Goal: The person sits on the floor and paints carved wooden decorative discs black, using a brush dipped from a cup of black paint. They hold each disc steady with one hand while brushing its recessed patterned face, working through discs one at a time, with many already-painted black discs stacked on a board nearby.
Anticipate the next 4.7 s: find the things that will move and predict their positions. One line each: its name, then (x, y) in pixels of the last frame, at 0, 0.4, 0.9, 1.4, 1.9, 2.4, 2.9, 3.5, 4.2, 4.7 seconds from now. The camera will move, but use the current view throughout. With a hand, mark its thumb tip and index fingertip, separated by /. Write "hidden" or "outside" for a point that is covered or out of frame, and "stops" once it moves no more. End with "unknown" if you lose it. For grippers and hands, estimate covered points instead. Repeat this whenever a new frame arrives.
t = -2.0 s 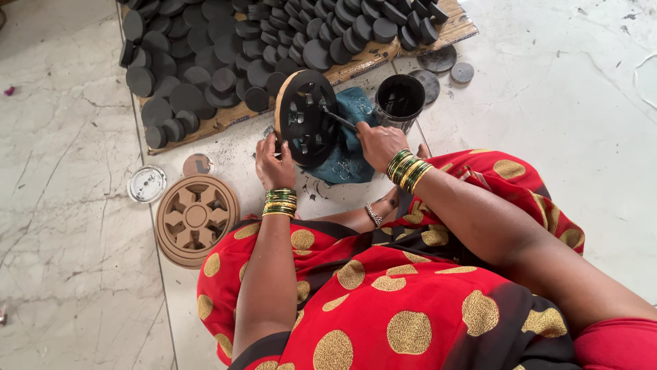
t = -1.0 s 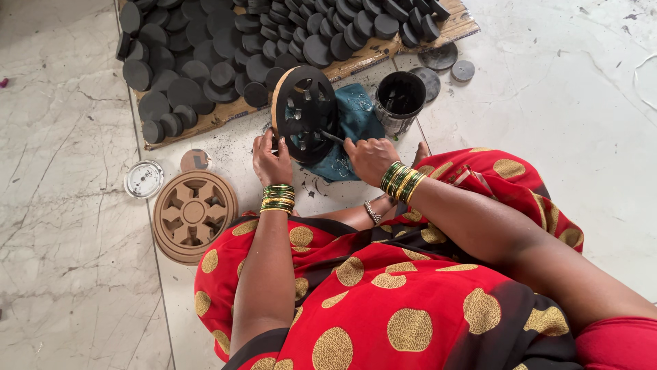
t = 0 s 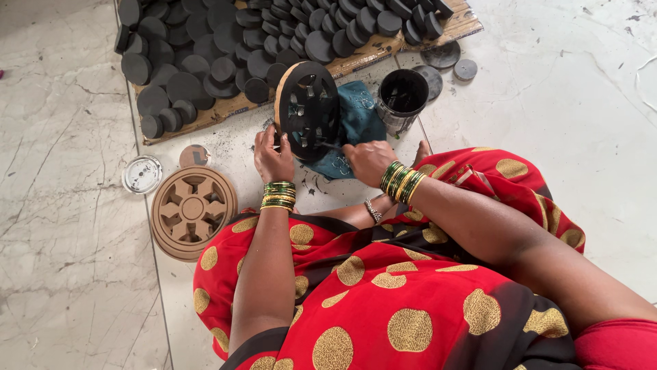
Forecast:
black-painted carved wooden disc: (307, 110) (305, 92) (300, 84) (308, 84) (312, 70) (322, 61) (319, 81) (334, 85) (344, 71) (348, 78)
thin dark paintbrush: (335, 146) (344, 113) (336, 108) (342, 118) (337, 109) (349, 98) (334, 88) (349, 105) (364, 89) (372, 74)
left hand: (285, 135)/(273, 123) (284, 115)/(273, 104) (279, 108)/(269, 98) (288, 106)/(278, 96) (292, 92)/(283, 83) (302, 82)/(293, 73) (297, 104)/(291, 92) (311, 107)/(306, 96) (323, 92)/(316, 83) (328, 98)/(320, 90)
right hand: (353, 159)/(353, 154) (363, 129)/(363, 123) (353, 123)/(352, 117) (354, 127)/(354, 126) (348, 107)/(347, 107) (359, 97)/(359, 95) (353, 102)/(347, 90) (369, 114)/(360, 104) (381, 98)/(375, 88) (392, 92)/(387, 79)

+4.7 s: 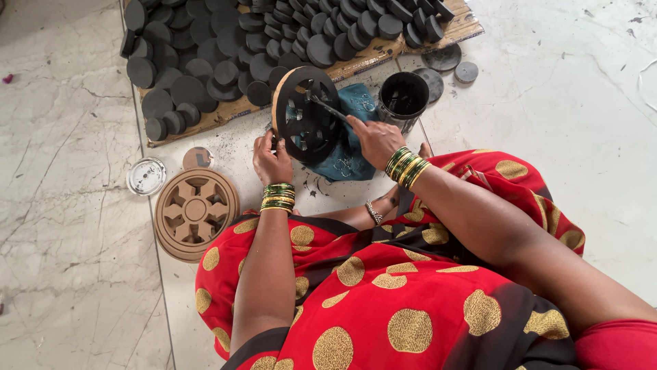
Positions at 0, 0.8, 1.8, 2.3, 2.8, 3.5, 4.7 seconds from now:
black-painted carved wooden disc: (306, 115) (302, 122) (302, 109) (303, 101) stops
thin dark paintbrush: (334, 111) (348, 139) (386, 94) (401, 90) (393, 90) (394, 88) (410, 80)
left hand: (282, 139)/(271, 130) (277, 142)/(267, 133) (279, 130)/(269, 121) (280, 121)/(271, 111) stops
right hand: (358, 133)/(352, 117) (367, 148)/(361, 138) (394, 91)/(388, 86) (409, 88)/(405, 86) (393, 91)/(390, 85) (391, 83)/(396, 84) (410, 59)/(420, 67)

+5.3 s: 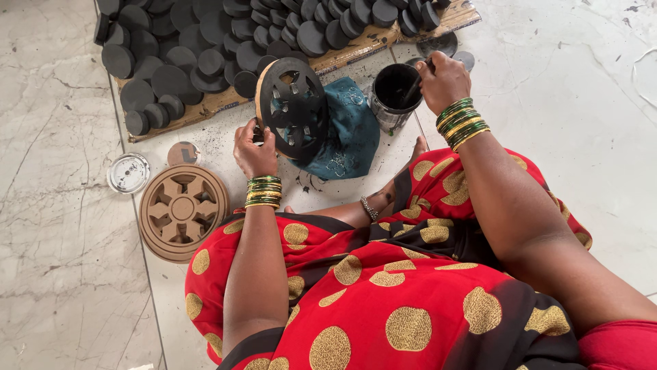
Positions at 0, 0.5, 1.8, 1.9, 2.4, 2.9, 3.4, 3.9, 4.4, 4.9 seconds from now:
thin dark paintbrush: (416, 83) (418, 81) (362, 95) (355, 100) (342, 118) (339, 123) (338, 132) (336, 129) (336, 122) (342, 117)
right hand: (418, 63)/(424, 72) (420, 57)/(430, 65) (391, 68)/(388, 74) (375, 80)/(373, 85) (361, 122)/(357, 115) (358, 127)/(353, 119) (356, 134)/(354, 127) (354, 131)/(353, 127) (352, 128)/(350, 124) (359, 118)/(357, 115)

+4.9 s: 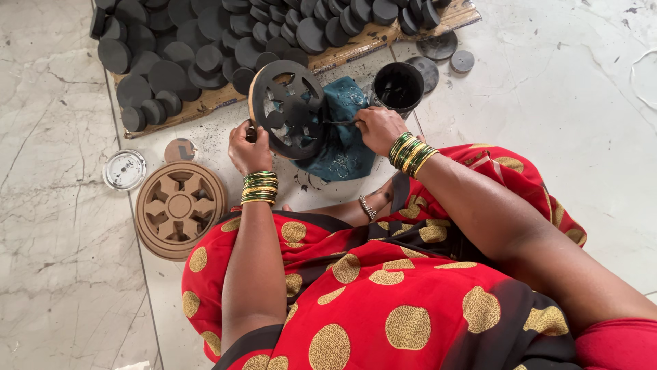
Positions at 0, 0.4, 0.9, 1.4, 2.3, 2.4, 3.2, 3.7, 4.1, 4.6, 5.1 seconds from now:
thin dark paintbrush: (341, 122) (339, 139) (340, 138) (343, 137) (343, 131) (344, 131) (332, 145) (333, 143) (330, 139) (343, 131) (340, 142)
right hand: (358, 124)/(356, 121) (355, 140)/(352, 138) (354, 135)/(351, 134) (356, 133)/(354, 132) (355, 128)/(352, 129) (356, 128)/(352, 129) (350, 143)/(345, 141) (349, 143)/(345, 140) (349, 139)/(345, 137) (358, 131)/(356, 132) (355, 140)/(353, 139)

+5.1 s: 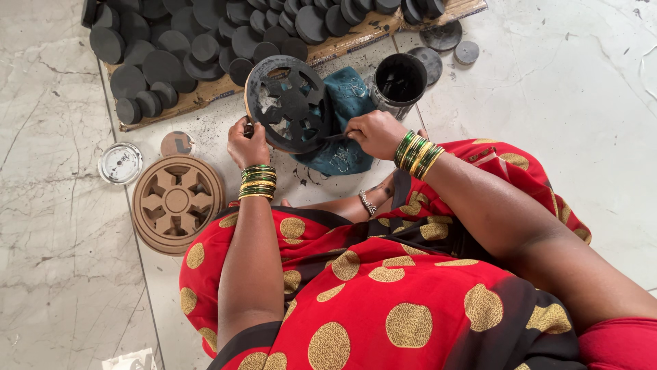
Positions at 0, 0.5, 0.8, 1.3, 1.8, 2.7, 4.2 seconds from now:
black-painted carved wooden disc: (287, 104) (287, 106) (285, 109) (284, 111) (288, 108) (293, 105) (306, 100)
thin dark paintbrush: (335, 137) (335, 123) (339, 105) (339, 114) (341, 106) (340, 88) (352, 69)
left hand: (256, 119)/(248, 114) (255, 121)/(247, 116) (252, 125)/(248, 121) (251, 124)/(243, 120) (254, 121)/(245, 114) (260, 117)/(252, 111) (277, 117)/(265, 104)
right hand: (350, 134)/(349, 133) (353, 125)/(348, 120) (358, 113)/(353, 104) (355, 121)/(351, 115) (357, 111)/(352, 105) (357, 104)/(350, 91) (373, 88)/(362, 72)

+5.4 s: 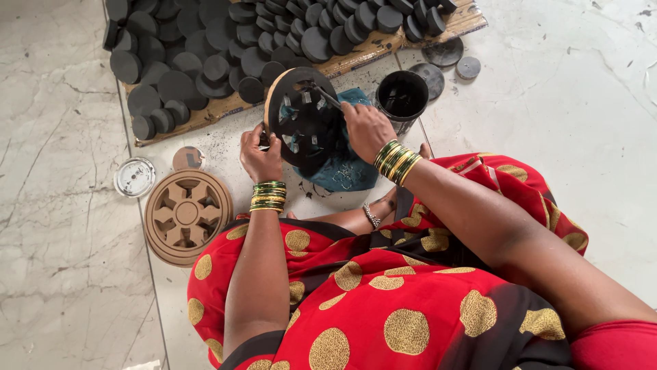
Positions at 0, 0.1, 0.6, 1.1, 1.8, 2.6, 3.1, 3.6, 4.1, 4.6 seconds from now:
thin dark paintbrush: (328, 98) (331, 100) (335, 99) (324, 109) (315, 94) (327, 75) (327, 110) (297, 137) (296, 123) (334, 85)
left hand: (274, 136)/(263, 123) (273, 136)/(263, 124) (273, 135)/(263, 123) (269, 133)/(258, 122) (263, 132)/(255, 123) (265, 125)/(255, 115) (265, 129)/(254, 119) (261, 132)/(249, 119) (268, 134)/(256, 123) (264, 127)/(252, 117)
right hand: (348, 119)/(344, 102) (345, 111)/(345, 103) (354, 106)/(345, 112) (344, 112)/(332, 120) (328, 98)/(325, 99) (344, 85)/(343, 82) (343, 128)/(347, 123) (327, 155)/(326, 137) (324, 146)/(322, 124) (348, 99)/(351, 95)

